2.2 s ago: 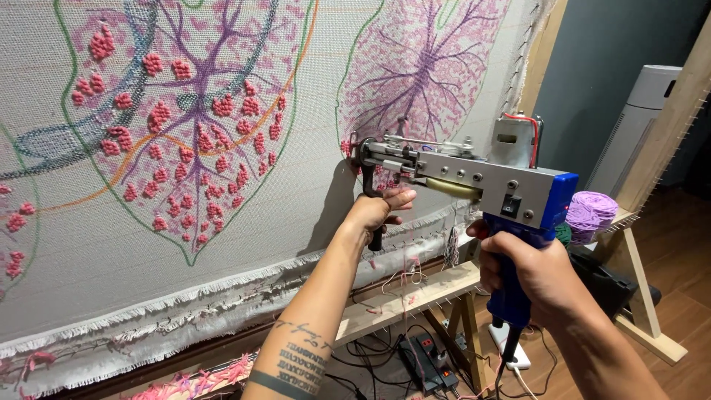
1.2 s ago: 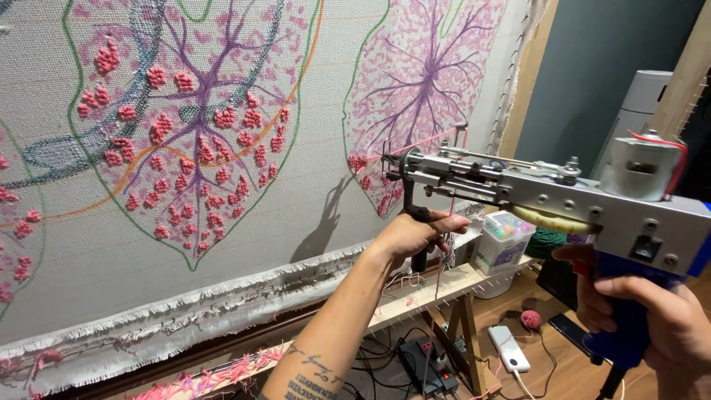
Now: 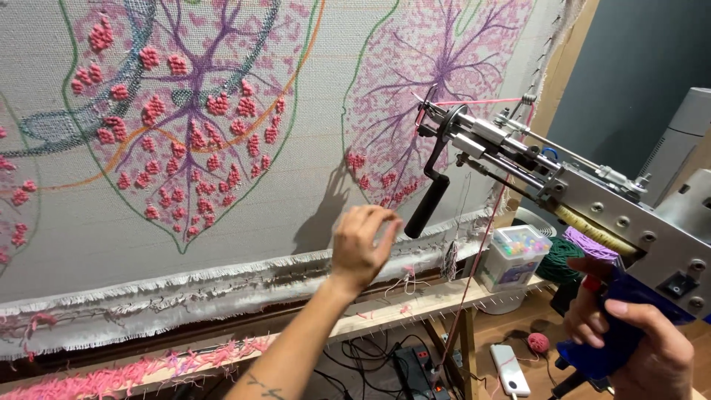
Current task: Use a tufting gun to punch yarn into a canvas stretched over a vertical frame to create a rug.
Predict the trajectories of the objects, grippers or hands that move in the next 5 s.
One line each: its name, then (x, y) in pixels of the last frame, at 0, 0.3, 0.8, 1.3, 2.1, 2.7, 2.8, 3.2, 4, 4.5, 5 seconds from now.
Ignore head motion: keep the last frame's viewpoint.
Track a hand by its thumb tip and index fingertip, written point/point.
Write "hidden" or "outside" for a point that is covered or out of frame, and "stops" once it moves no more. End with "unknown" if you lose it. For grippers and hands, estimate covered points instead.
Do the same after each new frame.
blue and silver tufting gun: (600, 217) (580, 239) (562, 250) (569, 251) (576, 250) (571, 245) (571, 243) (572, 241) (560, 243) (588, 250) (607, 250)
left hand: (401, 222)/(392, 215) (435, 244)/(431, 215) (448, 245)/(456, 248) (445, 245)/(460, 242) (453, 249)/(460, 254) (450, 252)/(460, 245) (451, 249)/(460, 245) (456, 245)/(459, 243) (457, 235)/(442, 229) (479, 247)/(462, 235) (475, 242)/(469, 252)
right hand: (615, 304)/(575, 275) (601, 311)/(575, 289) (590, 317)/(554, 300) (586, 315)/(558, 303) (594, 315)/(559, 303) (592, 315)/(556, 301) (591, 313)/(555, 301) (594, 313)/(562, 303) (585, 317)/(578, 323) (612, 326)/(606, 322) (627, 326)/(617, 316)

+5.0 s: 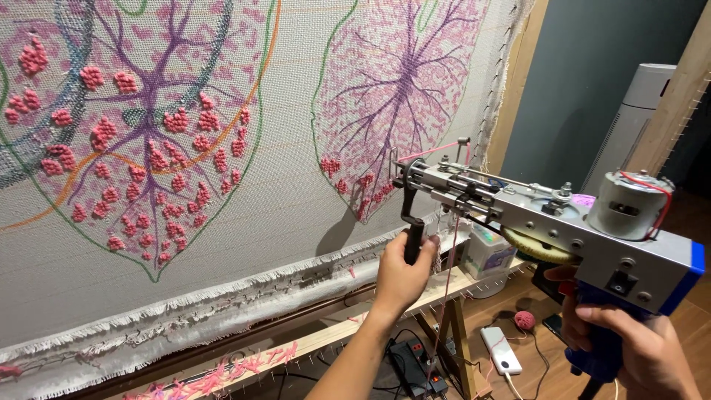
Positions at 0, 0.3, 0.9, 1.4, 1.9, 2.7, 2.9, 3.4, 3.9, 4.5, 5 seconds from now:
blue and silver tufting gun: (559, 236) (536, 232) (514, 225) (518, 225) (479, 195) (497, 185) (525, 192) (568, 207) (549, 219) (559, 214) (543, 208)
left hand: (433, 240)/(429, 250) (420, 234)/(415, 257) (409, 229)/(403, 254) (408, 225)/(401, 252) (391, 211)/(388, 231) (404, 204)/(409, 198) (426, 213)/(438, 208) (455, 212)/(454, 204) (439, 217)/(452, 213) (444, 213)/(455, 213) (437, 210)/(448, 215)
right hand: (583, 308)/(575, 298) (561, 309)/(551, 288) (541, 299)/(536, 289) (541, 297)/(537, 282) (496, 260)/(486, 251) (523, 253)/(510, 235) (560, 265)/(550, 250) (594, 296)/(572, 267) (581, 297)/(552, 270) (588, 297)/(555, 266) (573, 288)/(547, 264)

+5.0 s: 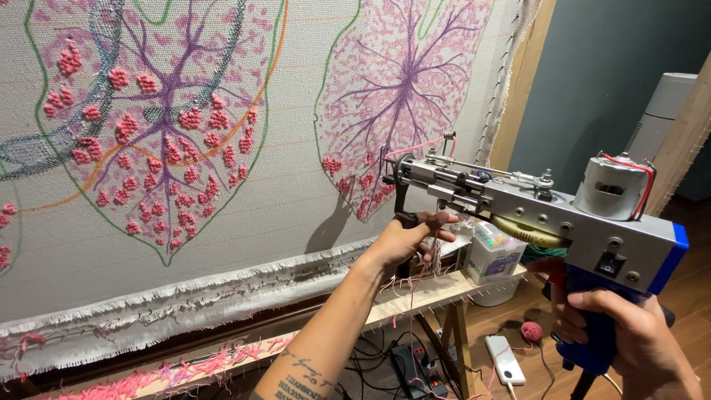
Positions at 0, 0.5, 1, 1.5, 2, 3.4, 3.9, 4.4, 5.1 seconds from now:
blue and silver tufting gun: (548, 216) (529, 217) (496, 200) (486, 189) (498, 182) (544, 215) (517, 208) (536, 208) (476, 203)
left hand: (442, 214)/(454, 220) (436, 211)/(446, 221) (422, 199)/(425, 202) (413, 191)/(414, 195) (419, 185)/(420, 180) (446, 215)/(455, 215) (439, 208)/(442, 211) (445, 213)/(450, 211) (413, 193)/(408, 198)
right hand: (577, 297)/(553, 272) (558, 289)/(541, 279) (517, 267)/(507, 259) (494, 252)/(479, 243) (513, 251)/(501, 242) (572, 292)/(554, 278) (543, 280)/(530, 271) (565, 281)/(547, 265) (497, 265)/(494, 247)

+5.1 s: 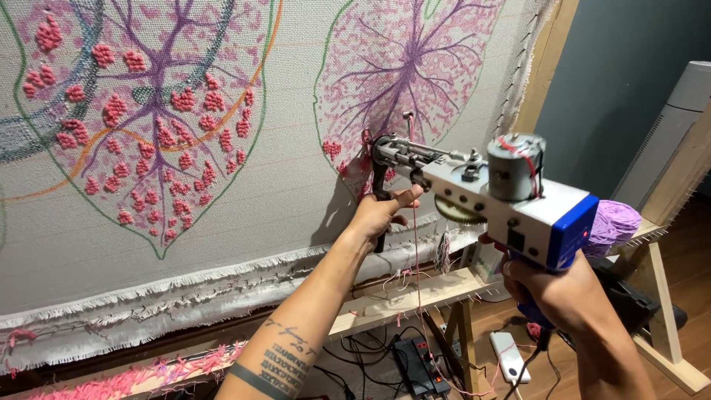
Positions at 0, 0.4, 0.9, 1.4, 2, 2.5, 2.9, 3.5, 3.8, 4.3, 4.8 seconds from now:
blue and silver tufting gun: (487, 202) (486, 185) (506, 184) (588, 212) (624, 207) (611, 203) (611, 201) (601, 201) (598, 202) (598, 200) (591, 202)
left hand: (417, 191)/(413, 196) (416, 184)/(412, 195) (429, 181)/(428, 183) (470, 218)/(480, 223) (438, 189)/(417, 184) (376, 159)/(370, 156) (396, 168)/(378, 161) (392, 176)/(379, 170) (377, 160)/(371, 161) (388, 147)/(388, 138) (376, 140)/(377, 136)
right hand: (509, 271)/(506, 251) (503, 249)/(497, 242) (528, 257)/(526, 250) (632, 307)/(596, 278) (663, 312)/(621, 295) (643, 301)/(599, 263) (641, 298)/(597, 264) (635, 299)/(594, 268) (630, 300)/(594, 272) (628, 297)/(594, 266) (623, 297)/(590, 272)

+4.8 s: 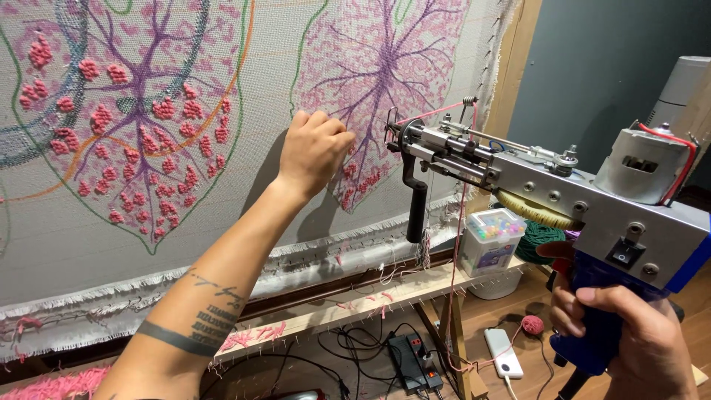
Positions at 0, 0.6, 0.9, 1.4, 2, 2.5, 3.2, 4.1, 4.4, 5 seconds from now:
blue and silver tufting gun: (557, 196) (552, 198) (551, 210) (552, 218) (543, 214) (530, 201) (498, 200) (455, 182) (469, 181) (547, 203)
left hand: (350, 140)/(351, 137) (354, 155)/(348, 159) (415, 214)/(421, 196) (425, 237)/(438, 234) (429, 219)/(443, 220) (421, 212)/(429, 216) (415, 213)/(419, 217) (386, 188)/(384, 199) (396, 185)/(398, 190) (439, 210)/(455, 211)
right hand: (586, 288)/(559, 265) (583, 288)/(558, 261) (586, 295)/(547, 268) (589, 303)/(541, 275) (567, 293)/(538, 270) (552, 277)/(545, 275) (517, 274)/(513, 272) (461, 250)/(462, 252) (481, 251)/(478, 247) (578, 295)/(565, 273)

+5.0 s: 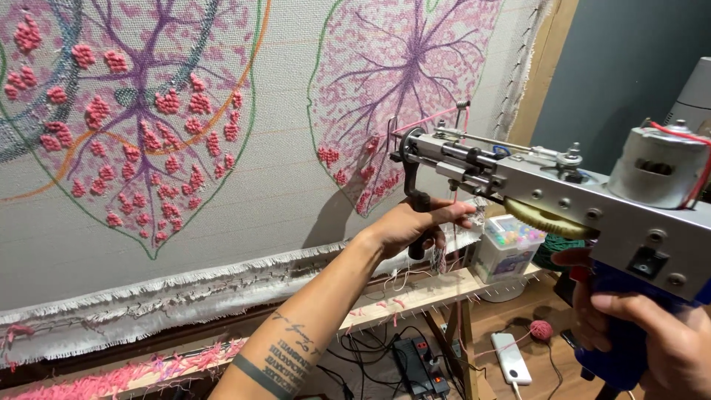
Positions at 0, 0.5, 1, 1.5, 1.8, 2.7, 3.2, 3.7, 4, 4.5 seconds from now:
blue and silver tufting gun: (571, 203) (608, 200) (575, 200) (544, 205) (540, 207) (468, 201) (476, 194) (538, 195) (569, 204) (605, 195)
left hand: (459, 208)/(473, 210) (433, 194)/(423, 183) (355, 145)/(362, 140) (378, 184)/(367, 186) (408, 208)/(390, 209) (380, 191)/(376, 197) (381, 185)/(378, 190) (429, 188)/(430, 183) (459, 205)/(468, 211) (427, 183)/(420, 179)
right hand: (601, 298)/(584, 275) (637, 304)/(612, 304) (605, 297)/(581, 274) (577, 291)/(558, 271) (571, 291)/(554, 272) (473, 268)/(475, 264) (479, 263)/(477, 268) (563, 279)/(552, 273) (601, 301)/(586, 278) (632, 297)/(598, 271)

